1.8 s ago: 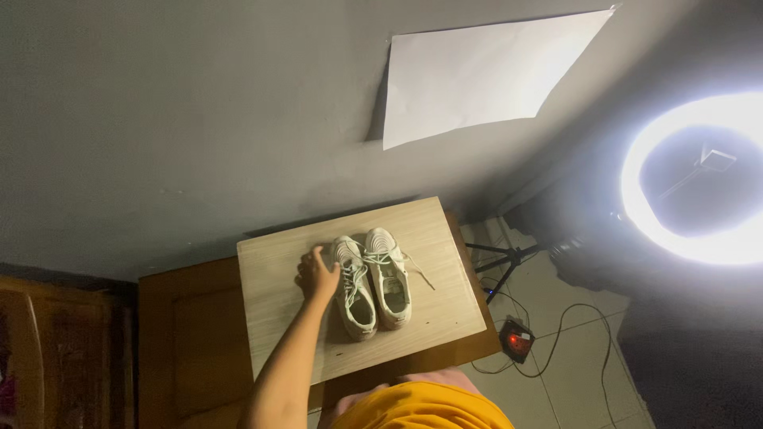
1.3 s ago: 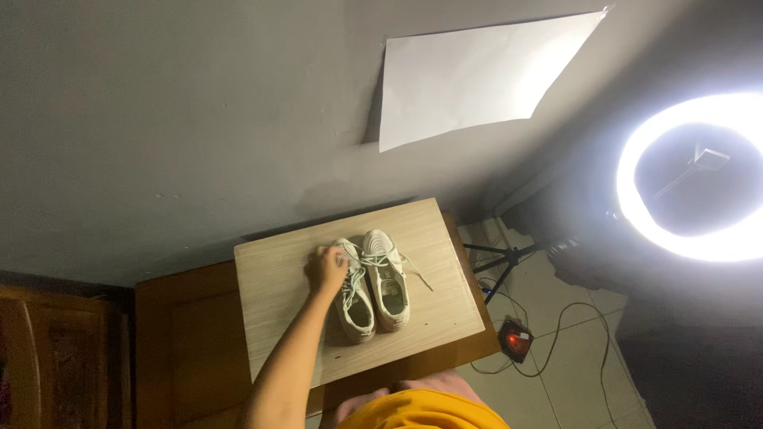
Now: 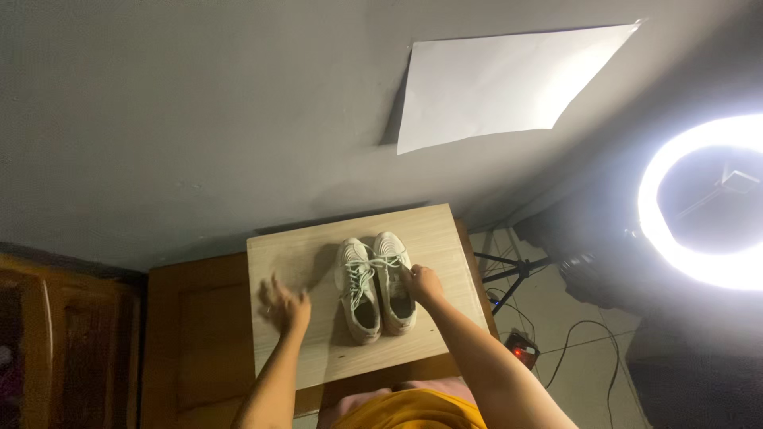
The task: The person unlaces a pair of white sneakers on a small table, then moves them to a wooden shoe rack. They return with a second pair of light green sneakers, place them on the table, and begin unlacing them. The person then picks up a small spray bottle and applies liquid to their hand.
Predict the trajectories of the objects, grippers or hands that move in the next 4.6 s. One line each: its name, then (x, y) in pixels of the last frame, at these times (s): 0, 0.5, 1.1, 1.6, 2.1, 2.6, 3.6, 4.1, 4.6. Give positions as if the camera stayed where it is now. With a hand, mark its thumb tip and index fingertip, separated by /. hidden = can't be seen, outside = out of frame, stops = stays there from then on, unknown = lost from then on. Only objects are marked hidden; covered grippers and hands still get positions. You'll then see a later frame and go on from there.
small white spray bottle: hidden hidden hidden hidden (255, 324) (239, 322) (398, 244) (431, 255) (429, 260)
small clear bottle cap: hidden hidden hidden hidden hidden hidden (393, 226) (317, 258) hidden
left hand: (305, 291)/(272, 274) (305, 319)/(280, 297) (296, 324)/(273, 304) (304, 327)/(281, 303) (301, 320)/(295, 294) (266, 328)/(258, 310) (395, 224)/(397, 229) (326, 261)/(318, 260) (319, 302)/(290, 280)
right hand: (402, 270)/(412, 278) (402, 269)/(413, 275) (400, 270)/(411, 274) (399, 268)/(410, 273) (401, 273)/(409, 274) (399, 274)/(408, 273) (382, 247)/(385, 237) (413, 255)/(428, 254) (418, 261)/(440, 236)

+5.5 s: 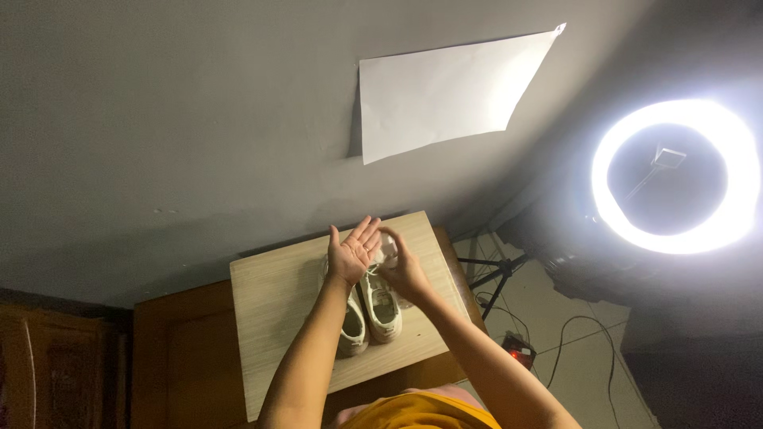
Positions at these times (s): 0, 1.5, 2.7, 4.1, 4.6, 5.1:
small white spray bottle: (389, 253) (381, 241) (390, 224) hidden hidden (353, 240)
left hand: (328, 225)/(371, 217) (385, 212)/(367, 186) (391, 221)/(394, 206) (393, 228)/(402, 210) (381, 229)/(398, 211) (363, 213)/(353, 195)
right hand: (383, 268)/(383, 229) (398, 236)/(370, 258) (452, 210)/(405, 199) (444, 208)/(396, 196) (442, 205)/(392, 197) (393, 209)/(398, 228)

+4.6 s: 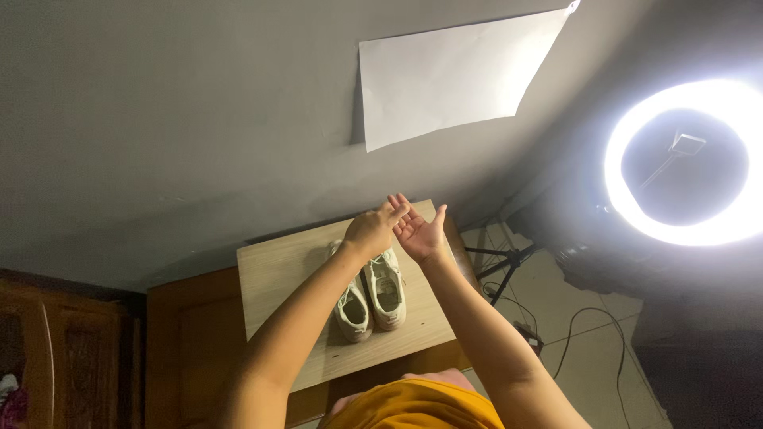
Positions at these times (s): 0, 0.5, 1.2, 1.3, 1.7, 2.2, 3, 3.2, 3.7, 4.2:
small white spray bottle: hidden (352, 240) (345, 265) (348, 269) (354, 267) (355, 267) (294, 277) (287, 285) (270, 296) (270, 296)
small clear bottle cap: hidden hidden hidden hidden (319, 263) (334, 249) (288, 264) (284, 282) (264, 294) (264, 294)
left hand: (385, 227)/(403, 209) (365, 211)/(357, 192) (320, 296)/(319, 278) (323, 319)/(320, 296) (319, 261)/(317, 262) (329, 242)/(330, 236) (301, 269)/(290, 247) (292, 282)/(284, 268) (358, 229)/(360, 211) (385, 224)/(411, 218)
right hand: (448, 204)/(397, 195) (399, 207)/(403, 227) (344, 289)/(350, 283) (346, 295)/(352, 288) (358, 292)/(362, 274) (364, 291)/(371, 276) (360, 261)/(362, 256) (382, 261)/(385, 255) (378, 225)/(348, 205) (396, 219)/(404, 195)

